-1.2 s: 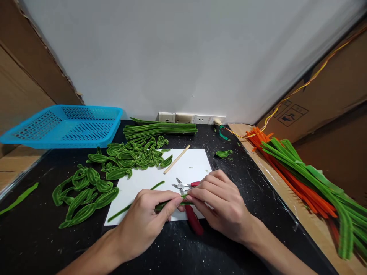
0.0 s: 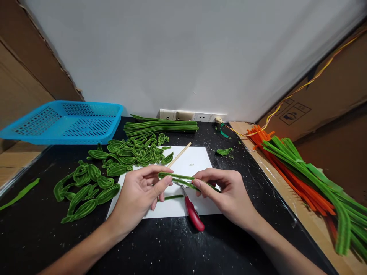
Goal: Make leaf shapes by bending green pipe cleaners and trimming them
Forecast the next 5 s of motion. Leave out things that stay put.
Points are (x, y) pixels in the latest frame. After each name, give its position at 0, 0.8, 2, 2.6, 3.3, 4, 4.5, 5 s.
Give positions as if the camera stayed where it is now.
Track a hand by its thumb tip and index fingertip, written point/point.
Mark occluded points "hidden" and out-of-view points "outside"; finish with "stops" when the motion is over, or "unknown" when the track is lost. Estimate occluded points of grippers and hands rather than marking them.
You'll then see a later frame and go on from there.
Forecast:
bent green pipe cleaner: (185, 181) (188, 189) (183, 195) (181, 196) (186, 194) (178, 194) (184, 216) (184, 224)
left hand: (175, 176)/(174, 172) (184, 186)/(175, 214) (187, 193)/(186, 212) (182, 201)/(172, 221) (187, 202)/(190, 206) (181, 200)/(180, 211) (183, 219)/(183, 235) (186, 225)/(183, 245)
right hand: (193, 181)/(192, 186) (198, 193)/(192, 162) (186, 192)/(191, 208) (179, 195)/(185, 204) (192, 195)/(190, 199) (192, 199)/(180, 200) (202, 228)/(184, 216) (196, 225)/(179, 217)

